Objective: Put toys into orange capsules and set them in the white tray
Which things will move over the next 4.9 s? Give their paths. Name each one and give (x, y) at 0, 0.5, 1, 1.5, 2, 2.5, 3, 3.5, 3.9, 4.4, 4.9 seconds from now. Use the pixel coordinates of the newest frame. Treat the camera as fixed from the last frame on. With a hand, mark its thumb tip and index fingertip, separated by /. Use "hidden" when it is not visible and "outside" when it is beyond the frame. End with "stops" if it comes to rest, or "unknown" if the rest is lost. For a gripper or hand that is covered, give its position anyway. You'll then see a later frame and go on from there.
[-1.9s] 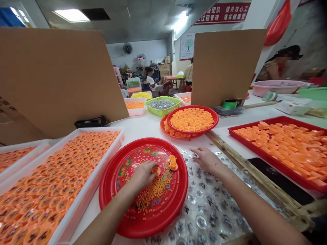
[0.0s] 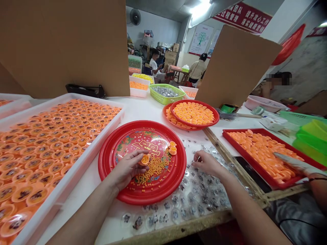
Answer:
orange plastic capsule: (145, 160) (142, 156) (139, 152) (143, 156) (138, 154) (141, 156) (147, 159) (145, 157) (147, 155) stops
clear printed capsule lid: hidden (197, 165) (162, 153) (151, 152) hidden hidden hidden (147, 156) (149, 155) stops
left hand: (144, 155)/(147, 152) (141, 152)/(144, 148) (138, 149)/(137, 148) (142, 154)/(144, 151) (137, 152)/(137, 149) (140, 155)/(143, 152) (147, 158)/(149, 156) (145, 154)/(144, 153) (147, 153)/(147, 149) (149, 155)/(150, 152) (151, 156)/(149, 151)
right hand: (194, 163)/(196, 162) (196, 161)/(199, 161) (162, 153)/(160, 150) (152, 150)/(151, 149) (157, 169)/(153, 163) (154, 158)/(152, 159) (149, 152)/(154, 154) (149, 156)/(150, 157) (151, 159)/(149, 153) stops

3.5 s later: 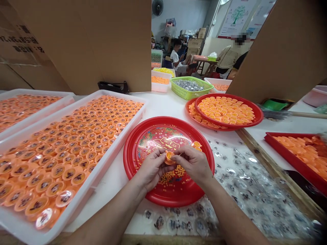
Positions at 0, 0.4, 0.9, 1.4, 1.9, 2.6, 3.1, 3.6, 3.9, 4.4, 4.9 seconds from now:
left hand: (168, 154)/(167, 152) (171, 153)/(170, 148) (173, 156)/(173, 152) (175, 157)/(172, 151) (174, 157)/(173, 149) (170, 159)/(172, 148) (176, 162)/(172, 153) (172, 161)/(173, 154) (172, 163)/(173, 160) (176, 159)/(174, 155) (57, 144)/(64, 138)
right hand: (172, 156)/(174, 157) (175, 160)/(172, 153) (176, 161)/(174, 154) (175, 160)/(174, 152) (177, 159)/(173, 151) (176, 159)/(170, 155) (177, 159)/(172, 154) (176, 161)/(174, 148) (174, 161)/(173, 156) (175, 164)/(173, 152) (184, 157)/(182, 145)

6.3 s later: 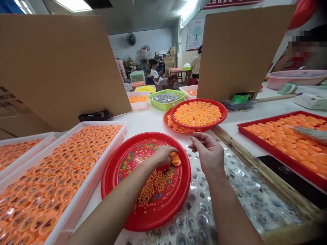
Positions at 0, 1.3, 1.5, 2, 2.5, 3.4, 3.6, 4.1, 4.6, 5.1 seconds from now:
orange plastic capsule: (173, 155) (134, 173) (134, 176) (133, 178) (127, 177) (126, 179) (126, 179) (129, 180) stops
clear printed capsule lid: hidden hidden hidden hidden (198, 172) (135, 176) stops
left hand: (171, 157)/(179, 154) (140, 175)/(140, 167) (142, 175)/(140, 172) (136, 172)/(140, 169) (131, 169)/(136, 168) (132, 173)/(138, 169) (134, 174)/(138, 171) (137, 176)/(141, 173) (139, 178)/(142, 173) (140, 181)/(139, 169)
right hand: (192, 137)/(193, 134) (198, 168)/(194, 167) (199, 165)/(194, 163) (200, 165)/(195, 160) (198, 172)/(202, 174) (137, 179)/(136, 172) (141, 175)/(134, 168) (142, 180)/(135, 172) (141, 180)/(138, 174) (142, 178)/(136, 176)

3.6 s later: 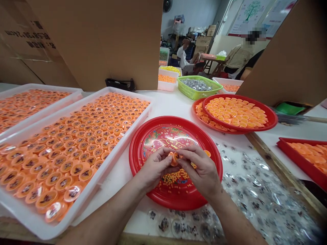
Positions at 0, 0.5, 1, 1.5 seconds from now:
left hand: (175, 156)/(175, 153) (178, 159)/(177, 156) (179, 161)/(178, 156) (179, 164)/(174, 151)
right hand: (182, 159)/(177, 150) (182, 164)/(176, 154) (179, 163)/(177, 156) (180, 162)/(176, 158)

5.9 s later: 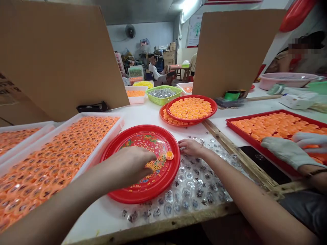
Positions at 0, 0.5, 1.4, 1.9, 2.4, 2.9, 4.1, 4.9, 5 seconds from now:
orange plastic capsule: (170, 155) (167, 156) (137, 157) (144, 160) (143, 160) (147, 164) (141, 163) (141, 166) (141, 167)
clear printed capsule lid: hidden hidden hidden (154, 156) (146, 160) (148, 165) (144, 163) (143, 166) (143, 167)
left hand: (148, 169)/(149, 162) (167, 159)/(170, 156) (140, 161)/(139, 156) (147, 166)/(148, 159) (144, 159)/(147, 157) (148, 162)/(148, 158) (141, 162)/(146, 158) (140, 158)/(146, 167) (141, 161)/(148, 164)
right hand: (178, 151)/(177, 148) (187, 161)/(186, 161) (196, 159)/(195, 155) (156, 158)/(153, 152) (148, 164)/(146, 160) (147, 169)/(146, 159) (152, 167)/(148, 161) (147, 168)/(138, 163) (148, 168)/(139, 163)

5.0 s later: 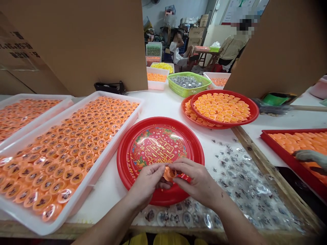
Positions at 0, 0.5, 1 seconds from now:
left hand: (168, 165)/(173, 169) (171, 171)/(173, 166) (173, 174)/(173, 169)
right hand: (175, 176)/(167, 169) (176, 176)/(170, 171) (174, 175)/(173, 165)

